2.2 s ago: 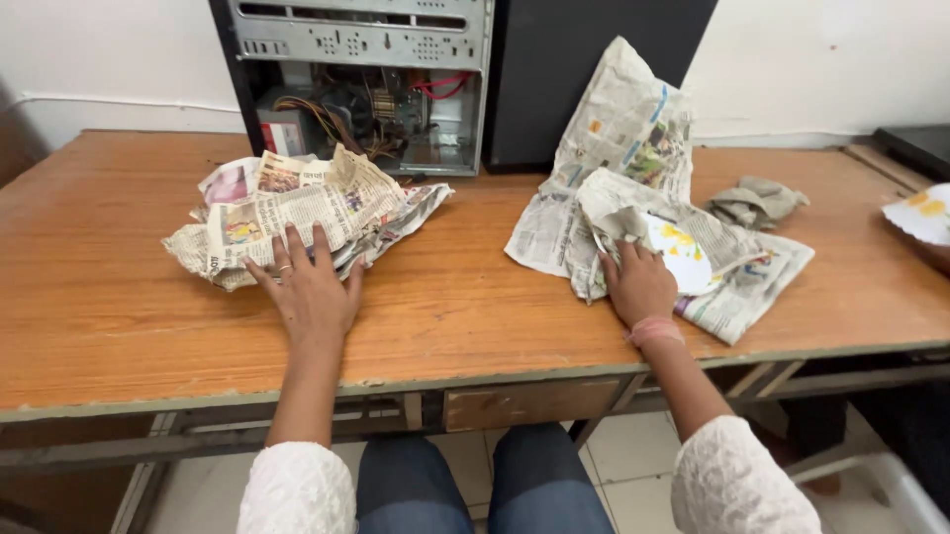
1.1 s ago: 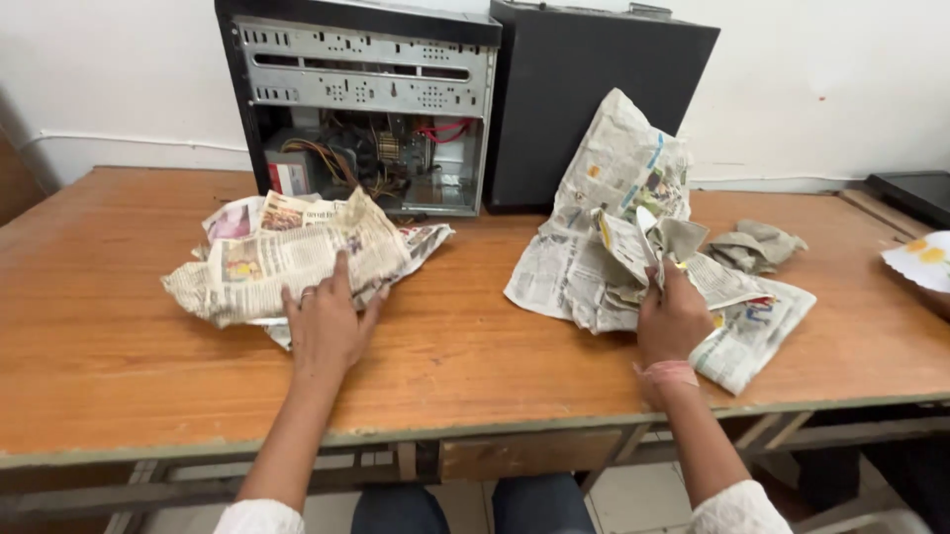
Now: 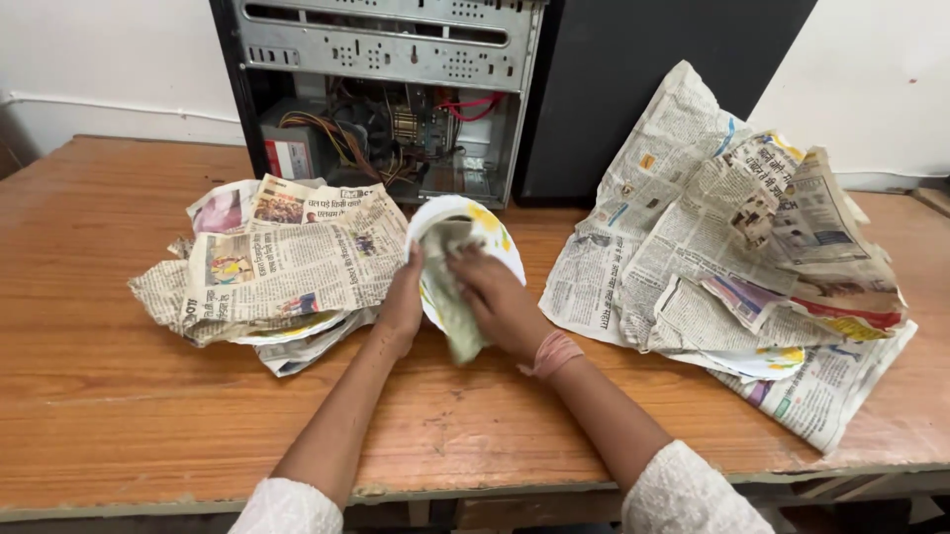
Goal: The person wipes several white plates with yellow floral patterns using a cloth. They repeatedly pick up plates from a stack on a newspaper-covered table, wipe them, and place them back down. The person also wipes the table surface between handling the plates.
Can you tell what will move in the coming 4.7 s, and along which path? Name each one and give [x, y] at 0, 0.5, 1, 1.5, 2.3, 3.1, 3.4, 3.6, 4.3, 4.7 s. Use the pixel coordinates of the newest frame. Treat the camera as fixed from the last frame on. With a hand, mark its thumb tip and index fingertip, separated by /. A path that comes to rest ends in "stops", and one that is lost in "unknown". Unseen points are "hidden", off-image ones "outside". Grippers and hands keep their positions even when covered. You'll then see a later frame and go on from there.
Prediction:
white plate with yellow flowers: [466, 260] [466, 265] [446, 241] [496, 236] [392, 184] [309, 248] [303, 252] [280, 251] stops
grey-green wiping cloth: [451, 282] [451, 252] [424, 257] [569, 229] [530, 212] [505, 220] [501, 223] [501, 220] [504, 236] [499, 242]
crumpled newspaper sheet with small yellow patch: [757, 260] [757, 260] [757, 260] [757, 260] [757, 260] [757, 260] [757, 260] [757, 260] [905, 268] [698, 283]
left hand: [406, 244]/[440, 251] [399, 245]/[431, 250] [352, 232]/[410, 224] [438, 245]/[452, 242] [364, 215]/[378, 216] [356, 258]/[345, 249] [415, 249]/[363, 236] [563, 268]/[525, 216] [634, 292]/[633, 295] [454, 220]/[454, 218]
right hand: [460, 294]/[447, 262] [468, 280]/[461, 247] [447, 296]/[437, 264] [585, 226]/[573, 210] [532, 250]/[528, 225] [522, 259]/[506, 233] [515, 262]/[502, 239] [508, 267]/[503, 245] [522, 276]/[504, 251] [502, 282]/[494, 258]

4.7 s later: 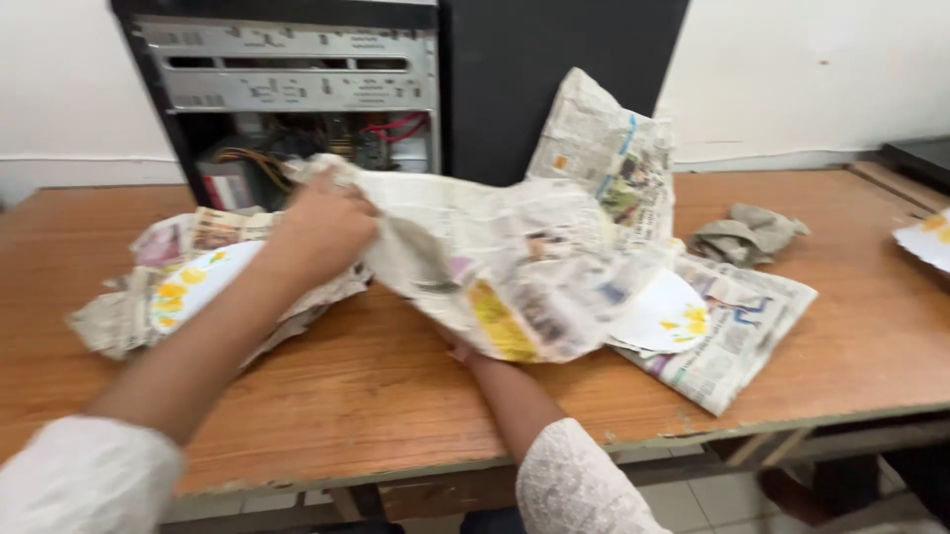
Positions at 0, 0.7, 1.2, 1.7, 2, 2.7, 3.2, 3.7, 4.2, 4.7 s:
crumpled newspaper sheet with small yellow patch: [505, 267] [243, 284] [256, 295] [211, 277] [161, 230] [219, 239] [292, 291] [234, 268] [209, 273] [209, 270]
left hand: [353, 233]/[357, 232] [235, 209]/[256, 187] [348, 287]/[300, 239] [236, 248]/[236, 256] [24, 71]/[44, 113] [142, 116]/[194, 149] [245, 298]/[203, 281] [212, 239]/[160, 221] [278, 273]/[246, 238] [579, 342]/[600, 295]

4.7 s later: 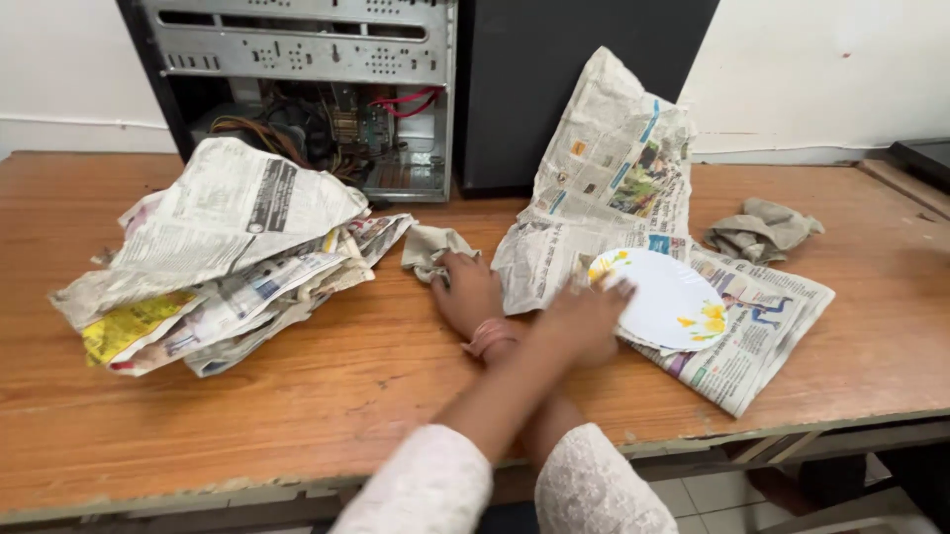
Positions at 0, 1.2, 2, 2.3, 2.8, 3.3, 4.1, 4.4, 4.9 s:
white plate with yellow flowers: [658, 298] [659, 310] [416, 222] [450, 240] [457, 257] [429, 225] [405, 236] [418, 237] [429, 240]
grey-green wiping cloth: [435, 251] [426, 254] [462, 226] [443, 205] [460, 176] [415, 212] [379, 238] [408, 221] [414, 212]
left hand: [601, 329]/[623, 281] [672, 349]/[653, 347] [339, 211]/[370, 214] [372, 229]/[399, 226] [386, 227]/[418, 240] [335, 225]/[360, 216] [314, 227]/[390, 212] [339, 225]/[396, 212] [362, 226]/[406, 214]
right hand: [435, 279]/[441, 264] [429, 281]/[435, 268] [443, 243]/[444, 223] [416, 244]/[422, 204] [453, 227]/[446, 190] [407, 255]/[394, 207] [410, 281]/[397, 258] [402, 265]/[401, 241] [401, 257]/[401, 226]

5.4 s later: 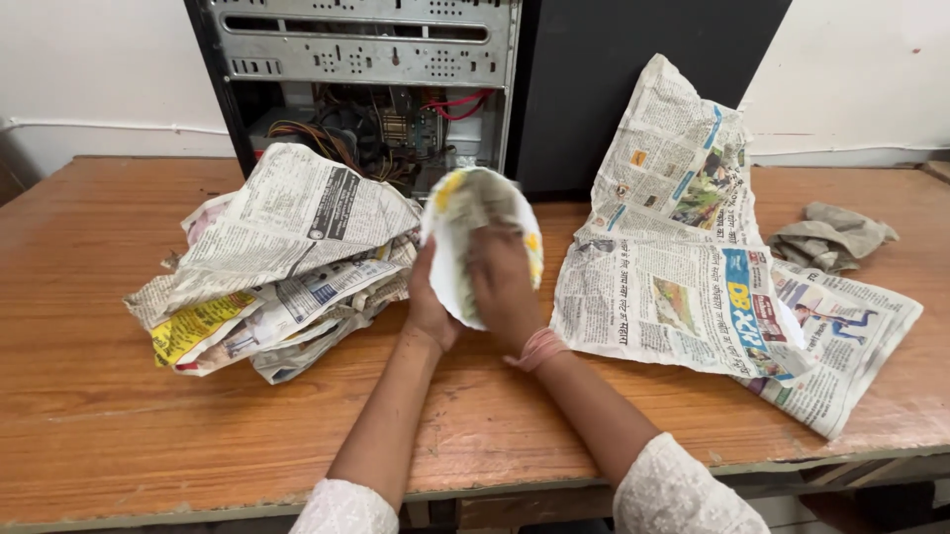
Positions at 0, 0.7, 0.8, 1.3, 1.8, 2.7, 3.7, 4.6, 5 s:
white plate with yellow flowers: [481, 248] [292, 247] [288, 245] [287, 266] [291, 287] stops
white plate with yellow flowers: [791, 325] [791, 325] [791, 325] [791, 325] [791, 325] [791, 325] [791, 325] [791, 325] [760, 339]
grey-green wiping cloth: [482, 223] [520, 245] [517, 246] [505, 248] [475, 261] [442, 308] [440, 337] [441, 325] [444, 323]
newspaper sheet with red and yellow adverts: [674, 239] [674, 239] [674, 239] [674, 239] [683, 251] [662, 279] [366, 155] [307, 248] [307, 248]
left hand: [422, 238]/[458, 220] [233, 250]/[224, 269] [254, 241]/[209, 266] [326, 225]/[212, 234] [631, 374]/[647, 324] [756, 260]/[738, 213] [341, 243]/[379, 209] [719, 387]/[745, 361] [715, 372]/[707, 373]
right hand: [471, 268]/[463, 245] [524, 253]/[526, 234] [521, 253]/[524, 235] [510, 257]/[511, 239] [481, 292]/[472, 274] [453, 336]/[438, 317] [447, 336]/[436, 318] [451, 347]/[437, 332] [454, 343]/[440, 327]

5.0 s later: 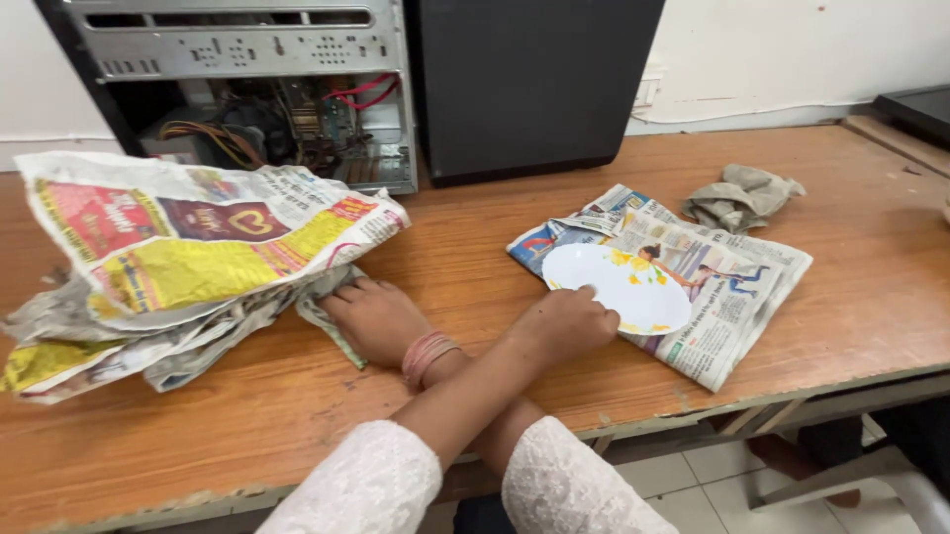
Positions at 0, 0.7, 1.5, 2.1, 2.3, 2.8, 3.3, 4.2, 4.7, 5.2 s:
white plate with yellow flowers: [616, 288] [199, 229] [258, 166] [374, 217] [367, 212] [303, 205] [335, 230] [352, 231] [340, 226] [320, 232]
grey-green wiping cloth: [327, 304] [315, 308] [436, 179] [344, 193] [466, 180] [369, 222] [406, 187] [341, 203] [338, 254] [340, 236]
newspaper sheet with red and yellow adverts: [208, 237] [208, 237] [208, 237] [208, 237] [208, 237] [208, 237] [160, 146] [221, 165] [204, 219] [204, 219]
left hand: [596, 325]/[590, 327] [137, 243]/[144, 233] [192, 186]/[216, 180] [331, 219]/[344, 215] [313, 207]/[330, 206] [279, 210]/[368, 198] [318, 220]/[355, 200] [323, 227]/[361, 212] [315, 224]/[343, 211] [298, 228]/[332, 211]
right hand: [338, 322]/[324, 309] [328, 323]/[312, 305] [433, 213]/[440, 189] [351, 241]/[348, 201] [448, 179]/[465, 167] [387, 253]/[383, 231] [401, 236]/[394, 197] [369, 255]/[349, 218] [351, 282]/[343, 249] [358, 278]/[345, 247]

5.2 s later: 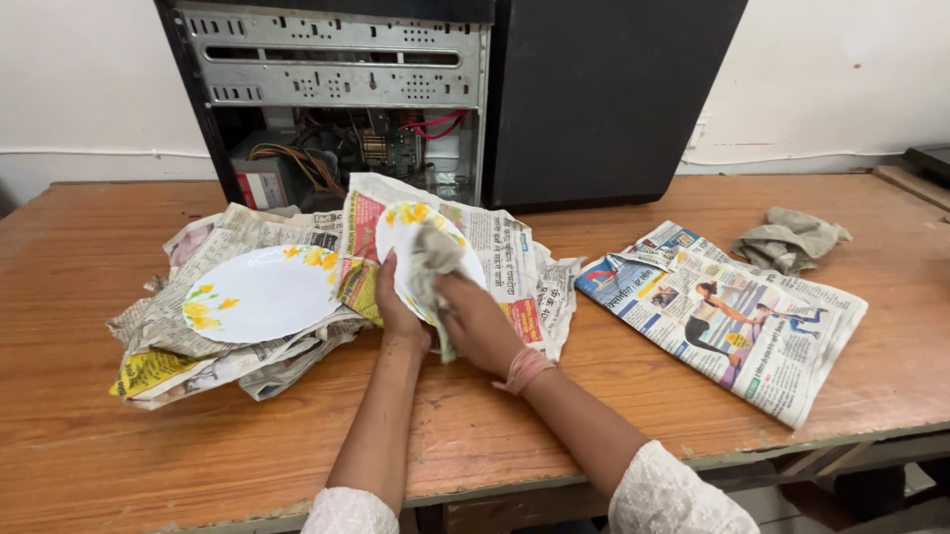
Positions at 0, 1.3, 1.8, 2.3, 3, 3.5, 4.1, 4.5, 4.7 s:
white plate with yellow flowers: [430, 264] [479, 276] [459, 263] [439, 258] [476, 234] [496, 263] [384, 208] [385, 195] [387, 195]
grey-green wiping cloth: [435, 267] [470, 234] [435, 249] [418, 292] [547, 240] [449, 242] [450, 283] [512, 260] [691, 118]
newspaper sheet with red and yellow adverts: [460, 264] [460, 264] [460, 264] [460, 264] [460, 264] [460, 264] [490, 307] [477, 255] [586, 169]
left hand: [391, 256]/[419, 241] [440, 261]/[465, 246] [415, 259]/[441, 244] [382, 253]/[412, 242] [414, 241]/[426, 237] [442, 266]/[451, 252] [343, 242]/[362, 220] [334, 247]/[356, 214] [330, 251]/[358, 216]
right hand: [449, 309]/[439, 278] [473, 284]/[471, 222] [454, 299]/[438, 262] [434, 324]/[413, 278] [553, 235]/[544, 226] [465, 285]/[440, 256] [456, 328]/[455, 310] [506, 267]/[521, 253] [675, 157]/[670, 138]

